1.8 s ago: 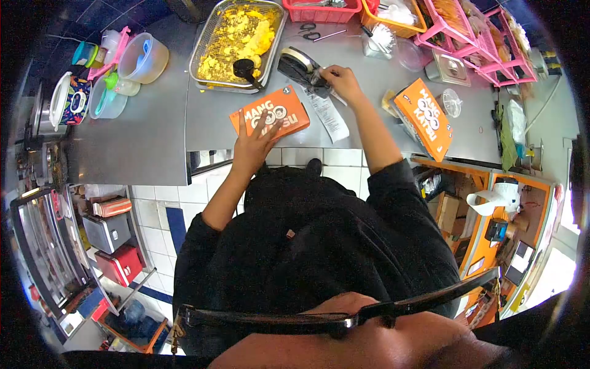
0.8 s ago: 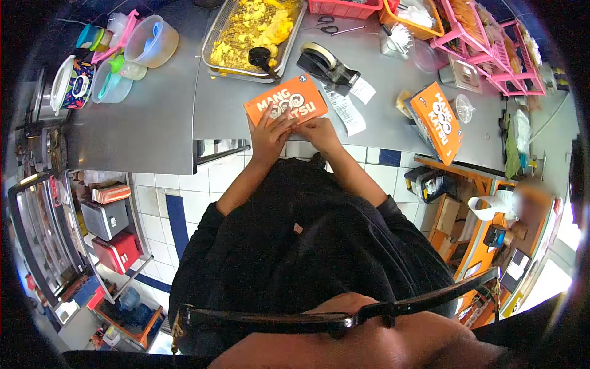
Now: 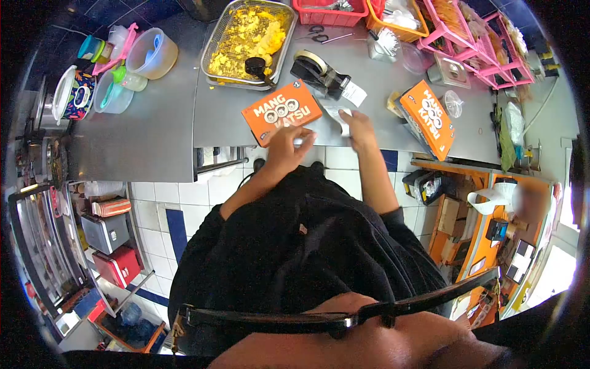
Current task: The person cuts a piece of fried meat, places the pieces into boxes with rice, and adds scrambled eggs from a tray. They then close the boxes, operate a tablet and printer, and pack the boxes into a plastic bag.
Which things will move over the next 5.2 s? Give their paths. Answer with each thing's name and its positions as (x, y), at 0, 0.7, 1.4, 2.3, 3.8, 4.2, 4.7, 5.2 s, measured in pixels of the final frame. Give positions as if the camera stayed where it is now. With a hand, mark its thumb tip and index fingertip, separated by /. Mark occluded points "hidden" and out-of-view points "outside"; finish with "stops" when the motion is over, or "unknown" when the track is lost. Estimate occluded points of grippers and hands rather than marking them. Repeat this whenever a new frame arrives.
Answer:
orange Mang Katsu box: (282, 112) (287, 115) (286, 115) (282, 114) (278, 114) (281, 115) (293, 120) (293, 120)
long white paper receipt: (337, 116) (283, 108) (284, 114) (282, 111) (275, 115) (276, 114) (284, 119) (284, 119)
left hand: (312, 138)/(310, 131) (294, 118)/(293, 86) (288, 115)/(297, 105) (261, 132)/(260, 120) (258, 134)/(251, 121) (260, 131)/(252, 119) (398, 279)/(423, 264) (482, 271)/(474, 279)
right hand: (337, 114)/(338, 114) (339, 81)/(339, 83) (350, 88)/(357, 87) (339, 82)/(339, 82) (261, 118)/(261, 112) (269, 103)/(279, 95) (427, 252)/(424, 236) (462, 282)/(470, 285)

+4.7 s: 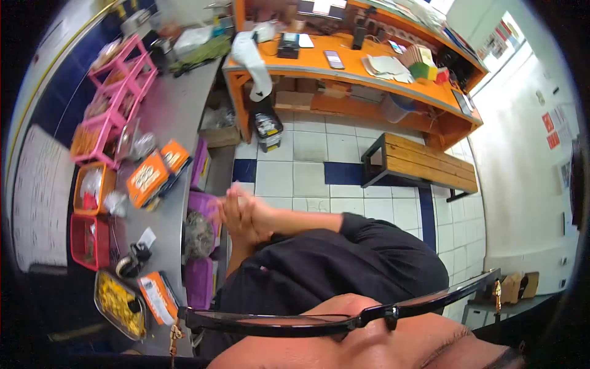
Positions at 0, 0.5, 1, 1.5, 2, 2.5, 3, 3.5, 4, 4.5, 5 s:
left hand: (260, 221)/(235, 197) (289, 74)/(310, 78) (272, 41)/(272, 43) (266, 62)/(267, 64) (272, 61)/(273, 62) (272, 61)/(274, 62) unknown
right hand: (239, 182)/(214, 196) (327, 87)/(332, 74) (336, 63)/(337, 56) (336, 18)/(338, 14) (338, 28)/(338, 23) (338, 26)/(338, 21) (336, 25)/(335, 21) (330, 21)/(329, 16) (327, 24)/(325, 19) (318, 46)/(307, 39) (303, 35)/(297, 30)

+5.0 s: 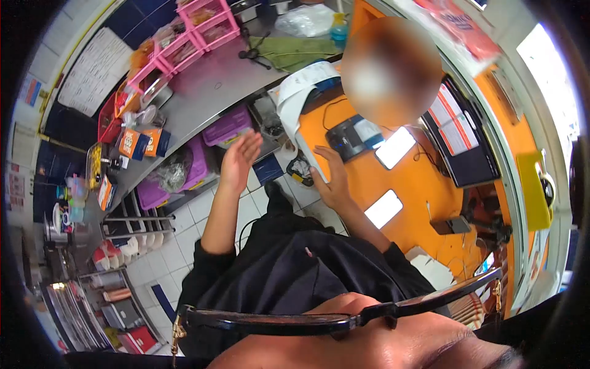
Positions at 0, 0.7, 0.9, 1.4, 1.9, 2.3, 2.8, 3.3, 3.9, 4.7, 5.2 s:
clear plastic bag: hidden hidden hidden (312, 22) (294, 22) (251, 113) (171, 202) (115, 235) (115, 233) (99, 227) (114, 227)
left hand: (238, 137)/(253, 129) (297, 35)/(295, 26) (301, 30)/(296, 27) (305, 17)/(303, 16) (290, 56)/(289, 52) (234, 113)/(253, 116) (161, 229)/(164, 218) (128, 236)/(127, 233) (122, 230)/(117, 229) (103, 265)/(100, 264) (126, 267)/(125, 265)
right hand: (315, 168)/(318, 152) (344, 162)/(348, 159) (347, 167)/(352, 164) (339, 171)/(343, 168) (299, 81)/(322, 65) (248, 105)/(248, 90) (183, 169)/(169, 143) (130, 220)/(129, 216) (113, 237)/(115, 231) (104, 198)/(103, 197) (110, 207)/(106, 204)

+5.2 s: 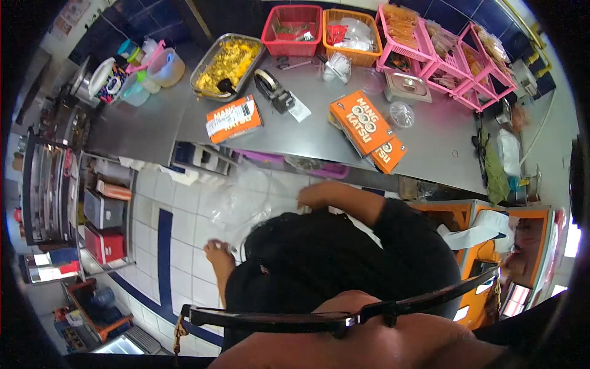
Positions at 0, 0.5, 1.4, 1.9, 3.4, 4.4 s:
orange Mang Katsu box: (361, 121) (338, 125) (232, 174) (304, 144) hidden (301, 151)
orange Mang Katsu box: (388, 154) (388, 154) (388, 154) (388, 154) (293, 128) (287, 120)
clear plastic bag: (247, 203) (220, 198) (243, 194) (319, 144) (274, 106) (269, 111)
left hand: (220, 253)/(217, 248) (221, 206)/(224, 180) (275, 240)/(276, 228) (269, 143)/(266, 105) (248, 126)/(242, 89) (255, 136)/(246, 124)
right hand: (282, 187)/(272, 172) (337, 140)/(332, 99) (251, 149)/(232, 157) (320, 146)/(313, 129) (292, 146)/(278, 117) (277, 156)/(281, 150)

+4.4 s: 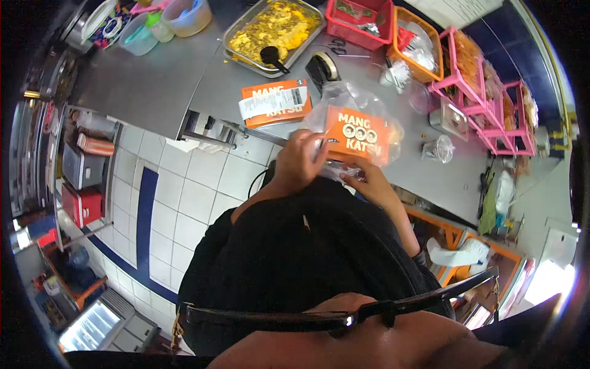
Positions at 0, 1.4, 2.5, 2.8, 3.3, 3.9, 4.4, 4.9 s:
orange Mang Katsu box: (357, 135) (368, 136) (373, 136) (367, 132) (360, 130) (361, 147) stops
clear plastic bag: (355, 129) (371, 143) (375, 148) stops
left hand: (327, 150)/(322, 135) (350, 157)/(372, 142) (354, 160)/(375, 145) (349, 152)/(376, 133) (349, 151)/(369, 136) (358, 172)/(371, 164) (360, 170)/(370, 160) (362, 168)/(371, 159)
right hand: (344, 178)/(346, 169) (364, 171)/(366, 165) (384, 167)/(387, 155) (379, 157)/(379, 144) (374, 158)/(374, 141) (344, 102)/(350, 81) (343, 79)/(340, 74) (362, 86)/(365, 83)

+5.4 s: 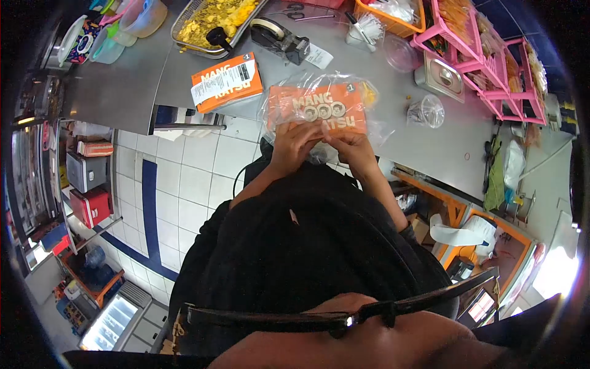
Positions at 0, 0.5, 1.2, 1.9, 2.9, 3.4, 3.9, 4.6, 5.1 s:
orange Mang Katsu box: (315, 127) (315, 127) (315, 127) (315, 127) (315, 127) (299, 114) (299, 106) (311, 120) (310, 107)
orange Mang Katsu box: (316, 109) (317, 110) (303, 108) (445, 95) (445, 160) stops
clear plastic bag: (323, 115) (323, 115) (301, 119) (326, 124) (308, 107) (307, 124) (310, 120) (317, 127) (316, 127)
left hand: (319, 141)/(322, 128) (319, 141)/(322, 131) (280, 139)/(287, 134) (274, 139)/(293, 117) (340, 128)/(344, 106) (302, 141)/(293, 122) (327, 134)/(315, 118) (300, 118)/(299, 114) (322, 133)/(307, 109)
right hand: (328, 138)/(326, 142) (327, 140)/(335, 142) (312, 131)/(297, 88) (454, 131)/(451, 98) (417, 150)/(418, 143) (324, 114)/(325, 111) (320, 114)/(312, 114) (333, 128)/(328, 121) (326, 126)/(324, 125)

